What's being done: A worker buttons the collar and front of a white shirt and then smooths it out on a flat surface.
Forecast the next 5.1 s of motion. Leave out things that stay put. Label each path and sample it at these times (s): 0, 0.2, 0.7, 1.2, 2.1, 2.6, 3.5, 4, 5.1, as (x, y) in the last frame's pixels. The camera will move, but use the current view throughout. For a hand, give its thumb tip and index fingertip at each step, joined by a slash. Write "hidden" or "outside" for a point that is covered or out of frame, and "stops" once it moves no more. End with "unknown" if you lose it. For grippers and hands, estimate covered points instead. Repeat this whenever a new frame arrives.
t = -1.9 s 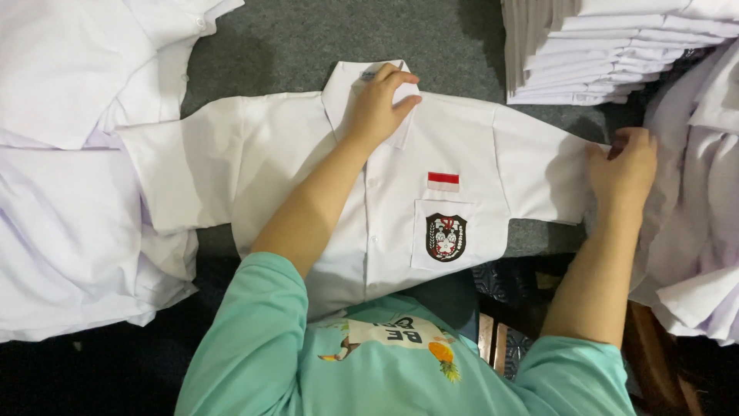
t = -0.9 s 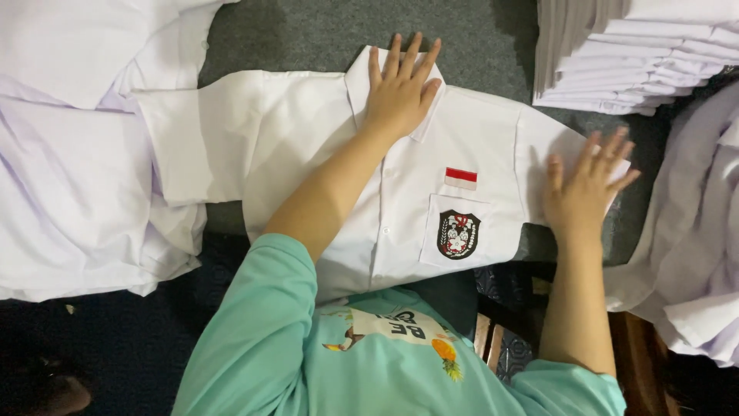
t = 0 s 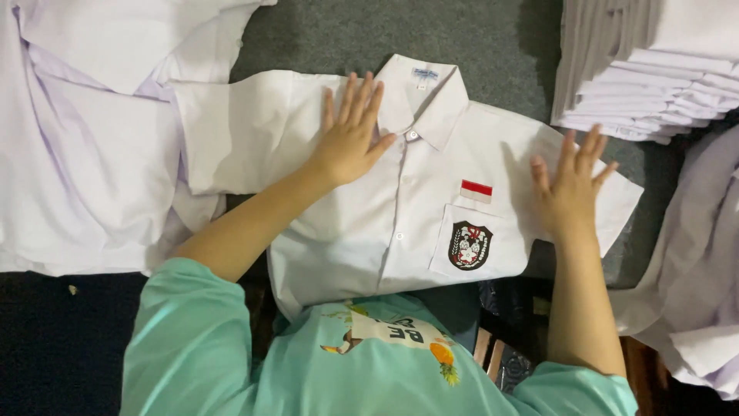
left hand: (396, 136)/(381, 84) (332, 122)/(308, 84) (370, 182)/(350, 127) (349, 131)/(349, 103) (357, 86)/(358, 82) (397, 69)/(395, 65) (398, 45)/(383, 65) (402, 53)/(393, 64) (410, 61)/(408, 58)
right hand: (534, 157)/(574, 126) (436, 154)/(454, 103) (384, 123)/(392, 74) (395, 110)/(401, 70) (467, 67)/(458, 58) (452, 75)/(458, 78) (459, 62)/(461, 76) (459, 79)/(460, 80) (450, 74)/(455, 74)

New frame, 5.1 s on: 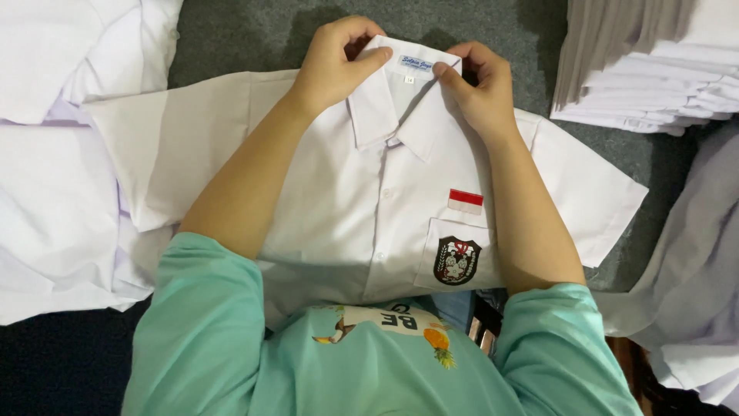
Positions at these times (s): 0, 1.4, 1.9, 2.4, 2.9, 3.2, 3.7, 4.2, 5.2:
left hand: (389, 52)/(387, 49) (409, 58)/(403, 55) (388, 66)/(388, 60) (378, 65)/(375, 59) (365, 71)/(358, 30) (366, 88)/(381, 46) (365, 87)/(384, 48) (362, 64)/(380, 44) (362, 61)/(393, 53)
right hand: (438, 66)/(444, 65) (421, 62)/(422, 64) (437, 67)/(447, 77) (438, 72)/(443, 73) (442, 60)/(451, 53) (445, 56)/(449, 48) (449, 56)/(451, 47) (354, 146)/(387, 93) (360, 136)/(352, 134)

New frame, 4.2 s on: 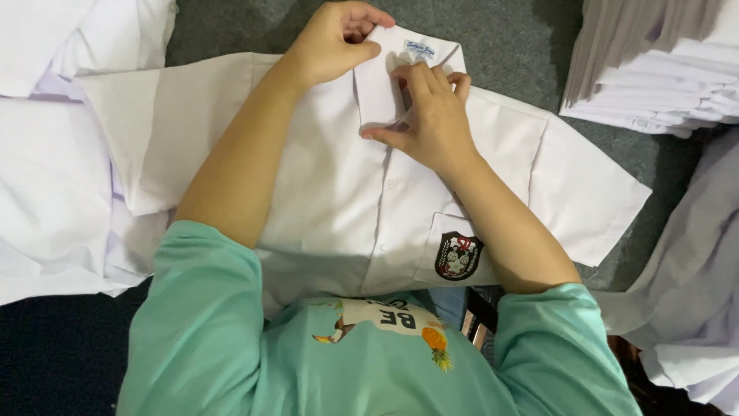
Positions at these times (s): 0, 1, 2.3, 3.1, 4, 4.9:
left hand: (373, 48)/(393, 28) (374, 46)/(406, 38) (376, 46)/(372, 33) (370, 49)/(374, 38) (395, 59)/(396, 33) (422, 141)/(436, 110)
right hand: (361, 135)/(399, 80) (368, 124)/(361, 121) (388, 96)/(411, 93) (428, 64)/(433, 69) (447, 50)/(446, 56) (461, 57)/(463, 96)

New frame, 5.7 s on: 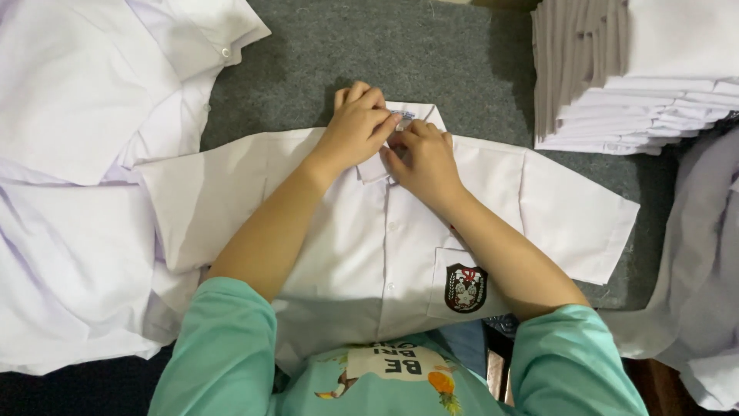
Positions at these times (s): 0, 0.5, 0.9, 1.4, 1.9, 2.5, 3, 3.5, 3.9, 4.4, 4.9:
left hand: (401, 120)/(385, 131) (404, 116)/(386, 130) (403, 113)/(386, 130) (404, 109)/(384, 126) (361, 104)/(355, 107) (335, 211)/(323, 171) (299, 190)/(263, 154) (354, 231)/(338, 191) (307, 202)/(278, 161) (349, 238)/(343, 201) (384, 263)/(378, 220)
right hand: (385, 154)/(394, 149) (385, 161)/(397, 162) (381, 150)/(387, 149) (381, 172)/(400, 170) (389, 144)/(394, 118) (381, 158)/(379, 121) stops

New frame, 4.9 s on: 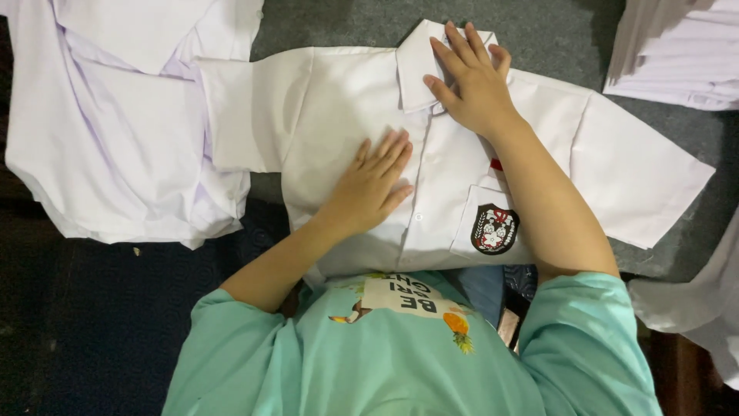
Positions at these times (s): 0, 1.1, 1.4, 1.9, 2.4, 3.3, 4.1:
left hand: (412, 189)/(412, 144) (426, 180)/(419, 132) (370, 175)/(356, 131) (303, 147)/(291, 115) (339, 154)/(337, 116) (234, 104)/(194, 79) (325, 175)/(293, 128)
right hand: (431, 80)/(434, 41) (430, 80)/(435, 41) (431, 80)/(435, 42) (431, 79)/(435, 43) (432, 81)/(434, 44) (428, 79)/(432, 41) (305, 56)/(333, 75)

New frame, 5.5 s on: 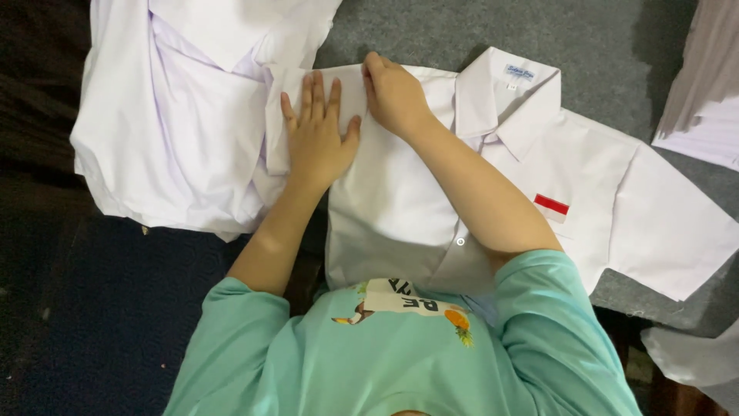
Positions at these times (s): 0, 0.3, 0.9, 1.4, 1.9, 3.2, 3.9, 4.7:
left hand: (356, 119)/(335, 81) (351, 101)/(355, 65) (336, 121)/(305, 82) (491, 168)/(508, 118) (644, 228)/(655, 175) (393, 116)/(366, 74) (360, 117)/(371, 103) (361, 129)/(372, 100)
right hand: (366, 75)/(372, 79) (368, 73)/(372, 75) (368, 76)/(369, 75) (509, 153)/(519, 116) (656, 240)/(687, 215) (611, 179)/(644, 150) (686, 228)/outside (643, 209)/(668, 189)

